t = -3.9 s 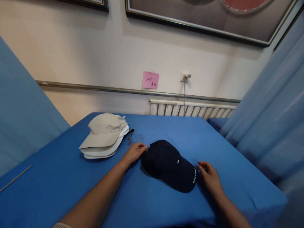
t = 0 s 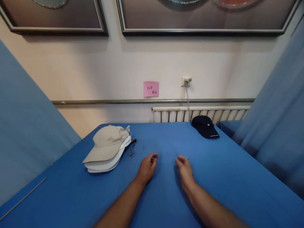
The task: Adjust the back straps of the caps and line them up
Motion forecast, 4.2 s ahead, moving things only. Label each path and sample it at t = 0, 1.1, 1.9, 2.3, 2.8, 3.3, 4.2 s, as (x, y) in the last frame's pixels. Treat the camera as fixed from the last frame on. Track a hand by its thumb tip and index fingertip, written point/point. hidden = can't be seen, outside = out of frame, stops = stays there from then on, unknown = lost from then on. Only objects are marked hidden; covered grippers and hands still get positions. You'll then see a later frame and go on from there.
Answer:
beige baseball cap: (107, 143) (151, 130) (168, 155) (164, 154) (165, 151) (159, 149) (159, 148)
left hand: (156, 159)/(158, 157) (135, 143)/(136, 141) (153, 155)/(150, 151) (153, 150)/(151, 144) (161, 164)/(166, 157) (148, 160)/(154, 156) (162, 174)/(164, 172)
right hand: (177, 160)/(178, 158) (182, 148)/(183, 147) (184, 151)/(184, 148) (174, 158)/(175, 153) (179, 156)/(178, 154) (169, 171)/(164, 170) (168, 171)/(167, 167)

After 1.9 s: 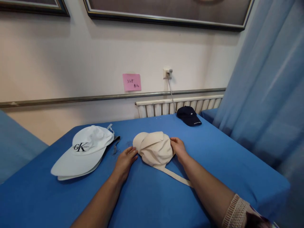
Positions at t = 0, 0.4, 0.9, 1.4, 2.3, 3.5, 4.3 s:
beige baseball cap: (154, 149) (150, 148) (151, 145) (144, 143) (144, 143) (143, 144) (142, 145)
left hand: (138, 150)/(134, 147) (137, 145)/(135, 140) (146, 157)/(152, 149) (132, 156)/(139, 151) (149, 167)/(151, 164) (148, 157)/(148, 159) (148, 159)/(149, 160)
right hand: (170, 141)/(170, 139) (160, 149)/(161, 145) (166, 147)/(164, 145) (155, 163)/(151, 162) (155, 163)/(153, 160) (158, 163)/(157, 160) (156, 160)/(154, 158)

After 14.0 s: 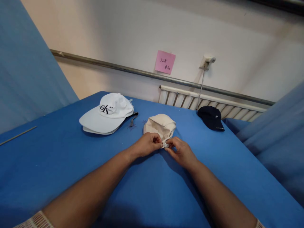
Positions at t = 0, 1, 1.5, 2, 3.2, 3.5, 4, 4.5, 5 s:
left hand: (164, 146)/(161, 147) (164, 145)/(163, 147) (164, 143)/(162, 145) (163, 143)/(161, 145) (164, 143)/(162, 145) (165, 143)/(163, 145) (166, 145)/(164, 143) (162, 145)/(158, 144) (165, 145)/(165, 134)
right hand: (167, 149)/(166, 145) (166, 147)/(165, 144) (167, 147)/(167, 144) (167, 146)/(166, 143) (167, 146)/(166, 143) (166, 146)/(166, 143) (166, 146)/(166, 142) (170, 143)/(168, 137) (165, 141)/(168, 144)

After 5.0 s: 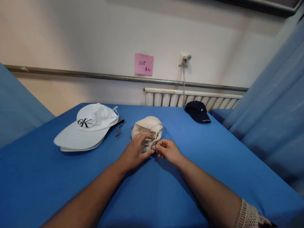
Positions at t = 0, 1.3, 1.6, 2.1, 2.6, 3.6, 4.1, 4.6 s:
left hand: (153, 151)/(152, 140) (150, 146)/(152, 140) (151, 144)/(150, 140) (152, 148)/(152, 143) (153, 149)/(153, 144) (153, 149)/(153, 147) (152, 150)/(151, 146) (152, 152)/(155, 140)
right hand: (153, 147)/(157, 149) (158, 142)/(160, 141) (155, 147)/(160, 139) (153, 146)/(162, 139) (154, 146)/(161, 139) (159, 142)/(161, 141) (161, 139)/(163, 140) (157, 143)/(162, 137)

